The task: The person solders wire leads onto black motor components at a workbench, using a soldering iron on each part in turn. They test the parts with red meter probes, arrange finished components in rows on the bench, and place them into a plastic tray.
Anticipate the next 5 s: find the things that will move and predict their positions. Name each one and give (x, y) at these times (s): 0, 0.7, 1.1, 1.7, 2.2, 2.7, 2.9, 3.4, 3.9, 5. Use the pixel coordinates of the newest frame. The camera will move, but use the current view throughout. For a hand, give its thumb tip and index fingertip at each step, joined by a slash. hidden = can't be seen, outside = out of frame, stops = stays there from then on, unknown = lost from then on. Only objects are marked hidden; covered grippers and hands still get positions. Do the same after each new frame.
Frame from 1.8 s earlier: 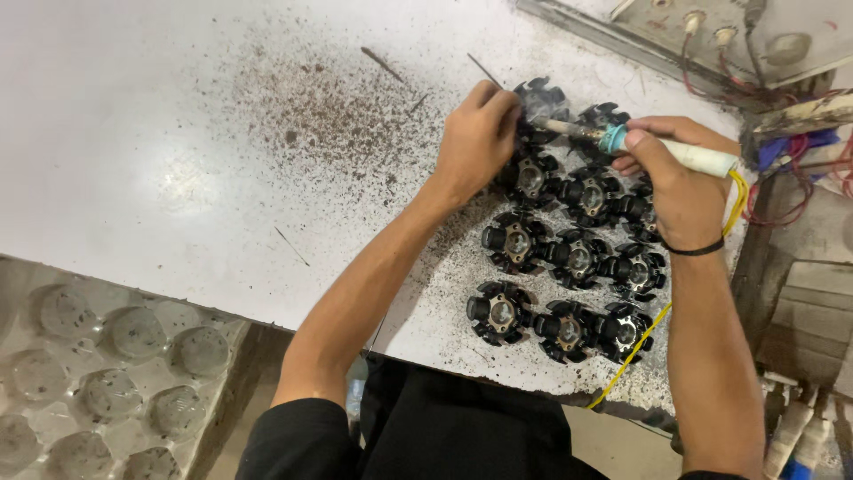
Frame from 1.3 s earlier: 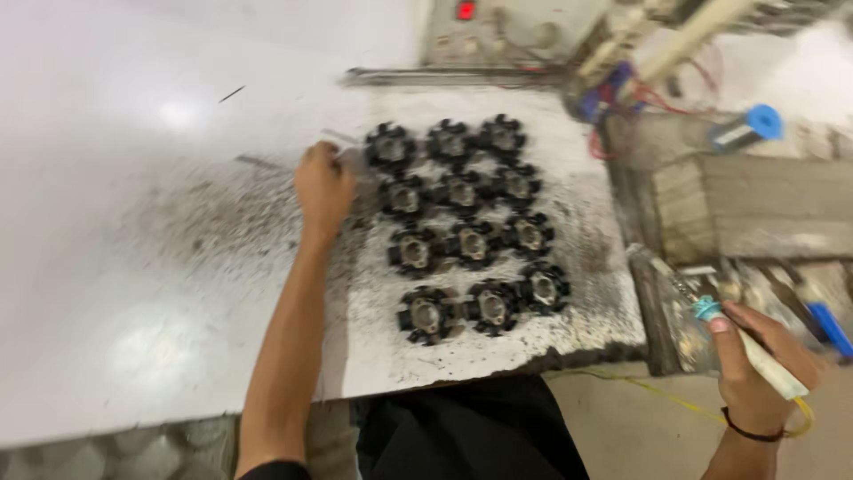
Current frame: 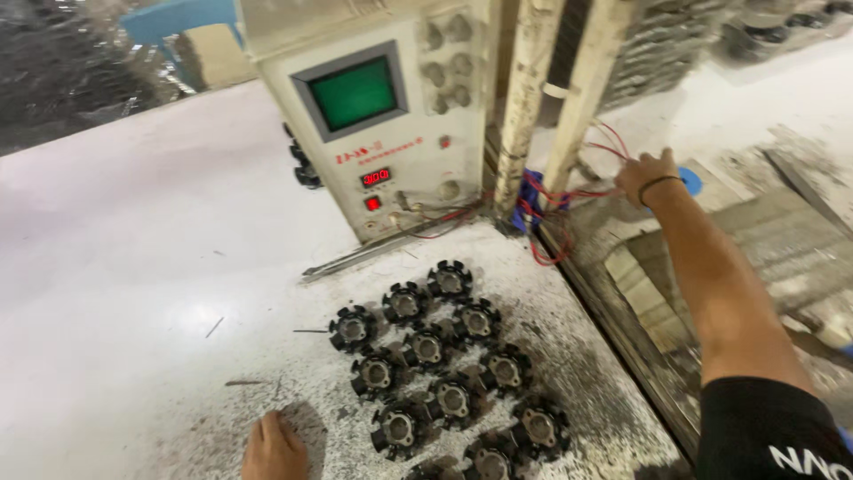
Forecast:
red-wired meter probes: (620, 180) (646, 98) (688, 408) outside (653, 429) (574, 403) (575, 407) (572, 405) (540, 349) (486, 259)
left hand: (280, 416)/(278, 408) (264, 408)/(263, 398) (498, 474)/(514, 469) outside outside outside outside outside outside outside
right hand: (622, 193)/(618, 188) (630, 96)/(627, 91) (678, 363)/(637, 346) (848, 396)/(852, 387) (634, 421)/(627, 406) (560, 410)/(558, 397) (564, 412)/(560, 397) (558, 409)/(557, 393) (529, 354)/(527, 343) (476, 265)/(477, 258)

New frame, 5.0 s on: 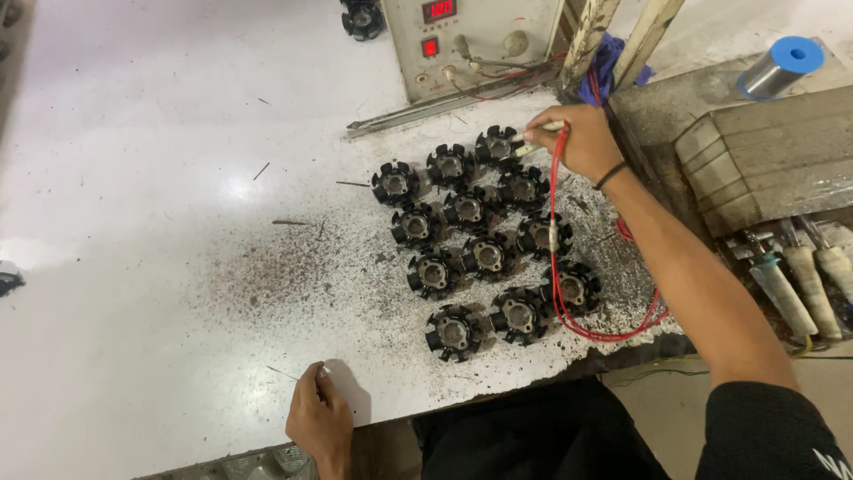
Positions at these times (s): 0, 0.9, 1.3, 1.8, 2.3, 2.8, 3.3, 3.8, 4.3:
red-wired meter probes: (541, 135) (477, 154) (496, 196) (525, 247) (548, 309) (539, 319) (479, 331) (456, 266) (442, 216)
right hand: (529, 140)/(531, 134) (469, 159)/(470, 153) (485, 197)/(487, 186) (515, 250)/(514, 241) (546, 312)/(540, 297) (540, 334)/(534, 319) (483, 338)/(476, 324) (454, 271)/(450, 259) (436, 217)/(435, 209)

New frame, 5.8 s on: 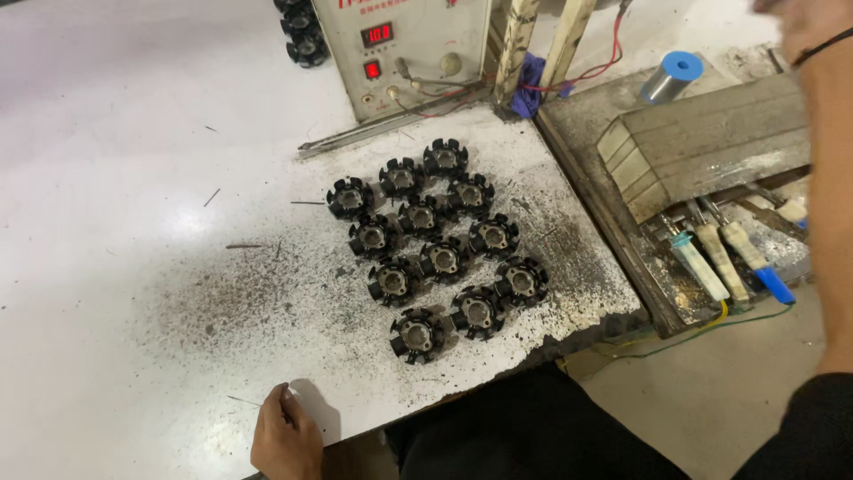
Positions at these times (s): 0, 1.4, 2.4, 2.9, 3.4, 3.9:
clear plastic tray: outside outside outside outside outside (191, 369)
black motor stator: (349, 199) (341, 196) (377, 247) (375, 243) (328, 227) (281, 312)
black motor stator: (372, 237) (372, 237) (375, 268) (370, 268) (308, 265) (250, 335)
black motor stator: (392, 281) (392, 281) (371, 289) (367, 290) (299, 295) (224, 359)
left hand: (286, 393)/(283, 388) (278, 422)/(284, 410) (292, 469)/(267, 479) outside outside (401, 354)/(379, 334)

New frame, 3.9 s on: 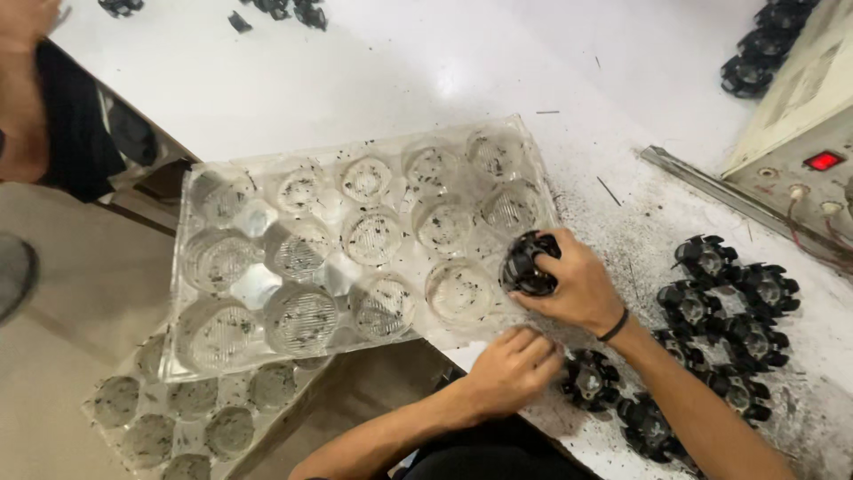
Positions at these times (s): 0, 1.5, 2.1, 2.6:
black motor stator: (536, 260) (537, 102) stops
black motor stator: (529, 264) (599, 141) stops
black motor stator: (522, 269) (685, 174) stops
black motor stator: (589, 380) (464, 141) (483, 134) (480, 141)
black motor stator: (704, 259) (664, 249) (517, 187) (509, 191)
black motor stator: (689, 308) (662, 275) (555, 229) (552, 240)
left hand: (552, 377)/(558, 347) (494, 167)/(458, 148) (514, 139)/(480, 137) (520, 165)/(474, 143)
right hand: (510, 295)/(529, 257) (623, 271)/(650, 233) (500, 229)/(517, 168) (704, 264)/(744, 238)

